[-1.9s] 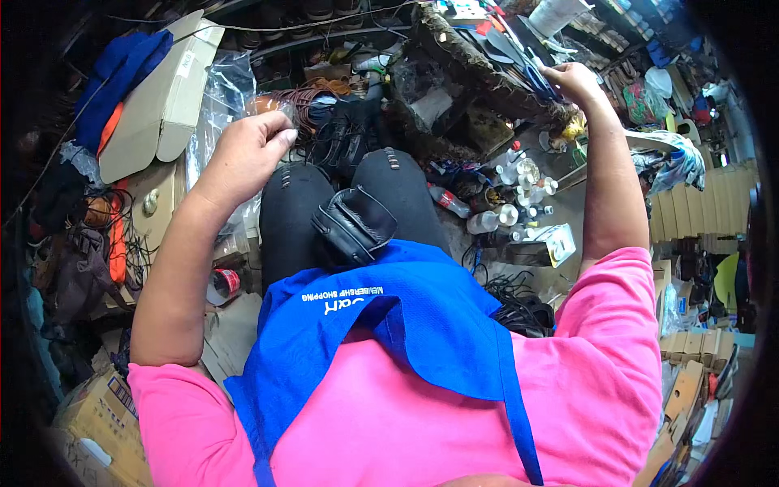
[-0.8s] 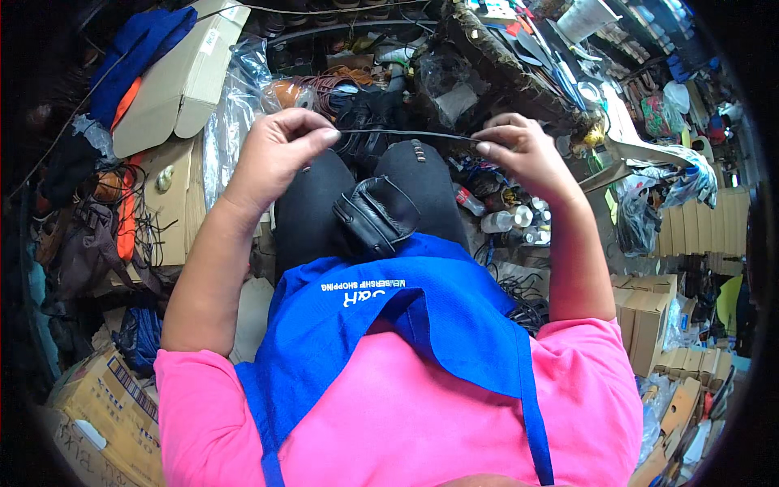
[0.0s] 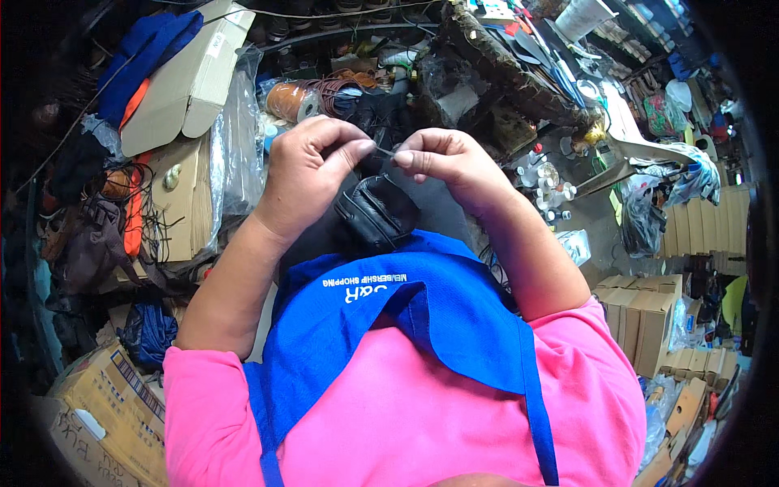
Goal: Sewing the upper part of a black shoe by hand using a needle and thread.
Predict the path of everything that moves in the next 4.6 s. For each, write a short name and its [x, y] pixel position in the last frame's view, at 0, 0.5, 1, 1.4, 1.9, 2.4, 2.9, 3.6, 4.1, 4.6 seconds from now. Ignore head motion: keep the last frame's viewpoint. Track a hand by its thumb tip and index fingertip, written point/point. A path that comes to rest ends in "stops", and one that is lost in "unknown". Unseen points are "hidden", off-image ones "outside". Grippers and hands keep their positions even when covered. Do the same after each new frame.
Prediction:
needle with black thread: [385, 151] [393, 157] [392, 144] [392, 151] [397, 152] [395, 152] [404, 165] [401, 130] [409, 146] [407, 143]
left hand: [365, 147]/[361, 143] [387, 158]/[371, 159] [380, 151]/[382, 144] [373, 147]/[383, 136] [388, 154]/[393, 147] [376, 157]/[381, 151] [393, 164]/[392, 159] [381, 128]/[387, 120] [403, 149]/[393, 146] [395, 142]/[391, 143]
right hand: [397, 162]/[394, 165] [391, 164]/[390, 150] [399, 150]/[394, 149] [407, 153]/[403, 148] [403, 161]/[397, 154] [413, 158]/[413, 153] [422, 132]/[405, 133] [422, 140]/[409, 139] [408, 153]/[403, 138] [411, 154]/[412, 145]

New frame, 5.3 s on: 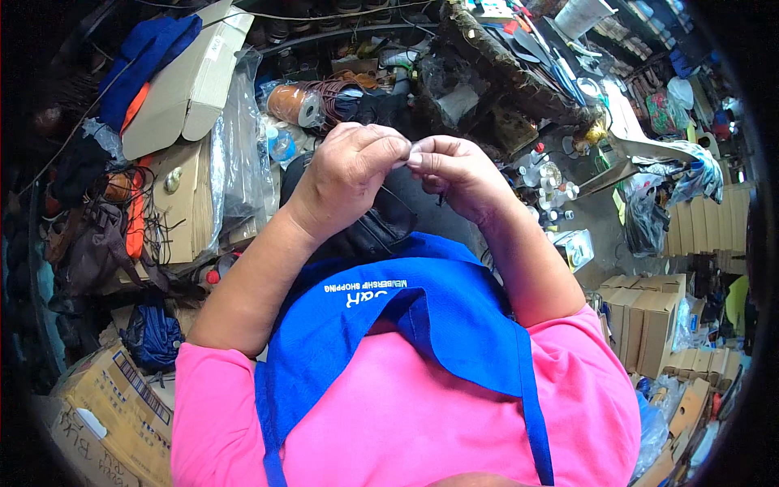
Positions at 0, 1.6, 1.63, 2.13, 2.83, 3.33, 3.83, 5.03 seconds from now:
black leather shoe: [382, 226] [354, 220] [350, 220] [416, 160] [512, 210] [462, 227] hidden hidden
needle with black thread: [408, 158] [232, 121] [229, 128] [126, 156] [248, 134] [284, 134] [395, 117] [451, 75]
left hand: [392, 158]/[401, 149] [131, 95]/[143, 82] [119, 105]/[130, 90] [65, 167]/[75, 148] [173, 95]/[191, 80] [242, 95]/[260, 77] [328, 31]/[363, 20] [352, 139]/[355, 143]
right hand: [413, 158]/[409, 160] [365, 246]/[356, 169] [364, 245]/[354, 167] [444, 149]/[437, 112] [526, 206]/[529, 183] [484, 231]/[490, 210] [416, 122]/[362, 82] [480, 72]/[477, 65]

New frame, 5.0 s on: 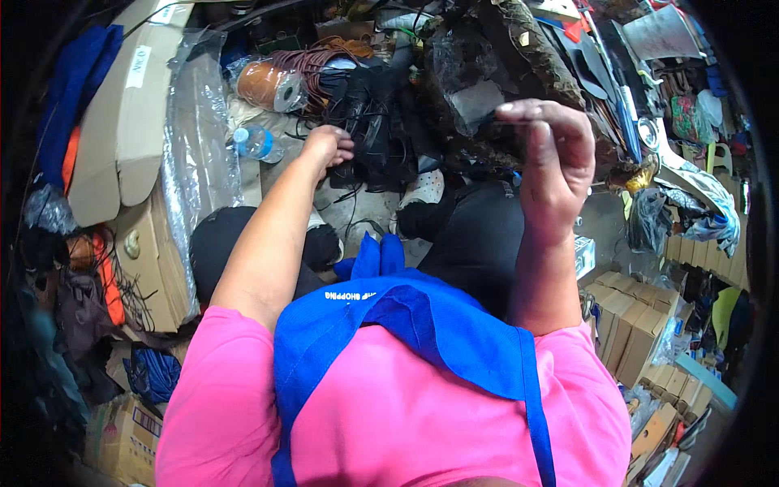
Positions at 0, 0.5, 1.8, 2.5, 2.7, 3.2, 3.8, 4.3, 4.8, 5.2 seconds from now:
black leather shoe: [340, 112] [338, 126] [294, 227] [289, 220] [299, 218] [325, 223] [325, 142] [370, 133] [369, 107] [370, 120]
needle with black thread: [493, 119] [592, 182] hidden hidden hidden hidden hidden [459, 250] [463, 230] [462, 239]
left hand: [340, 129]/[343, 133] [340, 163]/[330, 146] [314, 273]/[328, 248] [298, 223]/[346, 213] [295, 221]/[342, 210] [341, 254]/[382, 234] [385, 200]/[388, 174] [379, 203]/[413, 150] [306, 77]/[392, 88] [305, 133]/[362, 122]
right hand: [539, 126]/[537, 113] [684, 187]/[667, 159] [357, 281]/[379, 249] [333, 251]/[361, 227] [341, 255]/[376, 240] [381, 284]/[425, 259] [385, 225]/[438, 214] [430, 156]/[450, 160] [405, 128]/[396, 116] [424, 124]/[416, 138]

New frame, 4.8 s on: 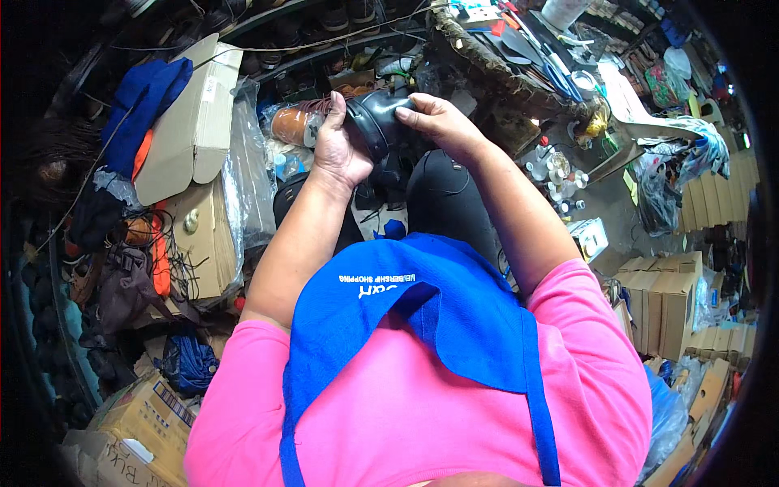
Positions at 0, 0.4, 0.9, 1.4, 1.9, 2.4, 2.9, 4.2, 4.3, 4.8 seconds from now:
black leather shoe: [376, 122] [376, 129] [371, 136] [369, 138] [376, 135] [372, 132] [374, 129] [394, 169] [412, 171] [388, 190]
left hand: [331, 89]/[384, 95] [334, 122]/[367, 114] [373, 111]/[386, 114] [371, 111]/[384, 114] [376, 108]/[390, 112] [398, 130]/[402, 121] [397, 137]/[401, 130] [407, 186]/[428, 170] [406, 172]/[432, 169] [370, 151]/[401, 164]
right hand: [395, 115]/[390, 114] [405, 108]/[403, 121] [385, 132]/[385, 139] [383, 133]/[383, 138] [394, 133]/[393, 140] [406, 124]/[408, 135] [388, 141]/[386, 138] [443, 165]/[441, 165] [464, 150]/[459, 154] [451, 236]/[438, 223]

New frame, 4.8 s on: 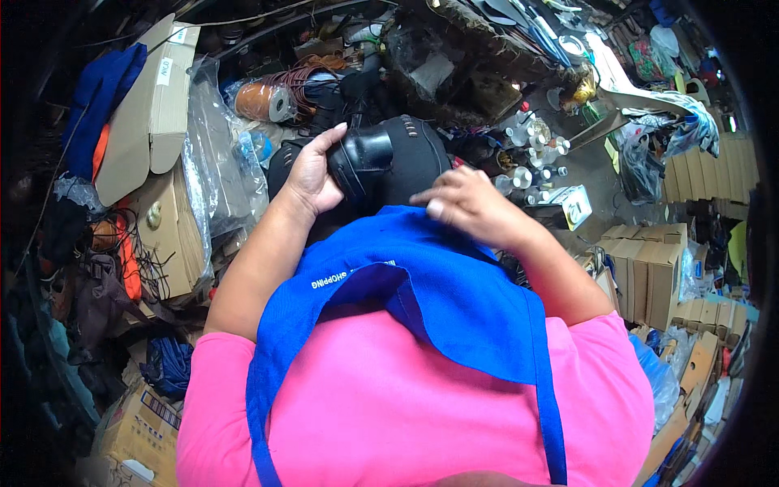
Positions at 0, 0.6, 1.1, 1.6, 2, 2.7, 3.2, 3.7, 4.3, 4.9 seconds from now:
black leather shoe: [360, 162] [381, 157] [370, 162] [356, 150] [347, 179] [354, 208] [346, 180] [355, 190] [347, 174] [358, 181]
large metal scissors: [544, 38] [544, 38] [532, 13] [528, 54] [408, 196] [386, 174] [393, 189] [398, 196] [406, 192] [402, 186]
left hand: [339, 121]/[373, 133] [388, 154]/[383, 134] [361, 151]/[357, 136] [369, 181]/[377, 168] [370, 222]/[371, 208] [366, 189]/[382, 164] [384, 217]/[377, 215] [394, 230]/[386, 226] [391, 228]/[385, 216] [397, 217]/[392, 209]
right hand: [432, 210]/[417, 196] [534, 15]/[540, 12] [525, 19]/[526, 17] [512, 43]/[517, 35] [411, 202]/[419, 190] [379, 176]/[379, 169] [378, 196]/[381, 188] [392, 203]/[400, 198] [391, 196]/[395, 191] [399, 193]/[403, 185]

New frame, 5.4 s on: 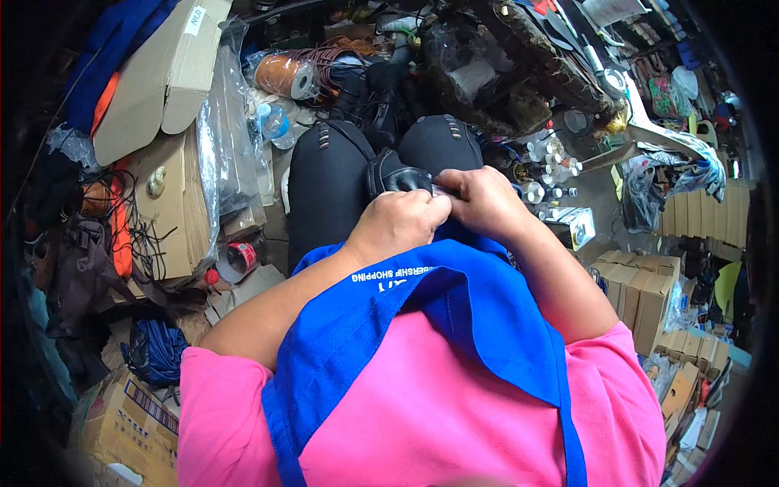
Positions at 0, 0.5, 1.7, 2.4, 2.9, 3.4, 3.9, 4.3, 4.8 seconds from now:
black leather shoe: [397, 177] [398, 178] [412, 184] [394, 156] [381, 162] [368, 165] [372, 163] [448, 145] hidden
needle with black thread: hidden hidden hidden hidden hidden hidden [488, 194] [544, 145] [507, 181]
large metal scissors: [441, 190] [442, 192] [587, 45] hidden hidden hidden hidden [601, 73] [601, 73]
left hand: [438, 222]/[431, 215] [442, 220]/[441, 217] [385, 194]/[372, 173] [396, 146]/[399, 144] [358, 143]/[376, 142] [357, 150]/[366, 148] [359, 145]/[370, 143] [450, 160]/[448, 113] [472, 181]/[466, 179]
right hand: [440, 198]/[439, 186] [432, 194]/[433, 186] [572, 13]/[573, 11] [535, 124]/[534, 118] [489, 198]/[490, 198] [474, 210]/[474, 209] [489, 188]/[489, 188] [552, 152]/[533, 147] [551, 167]/[540, 149]

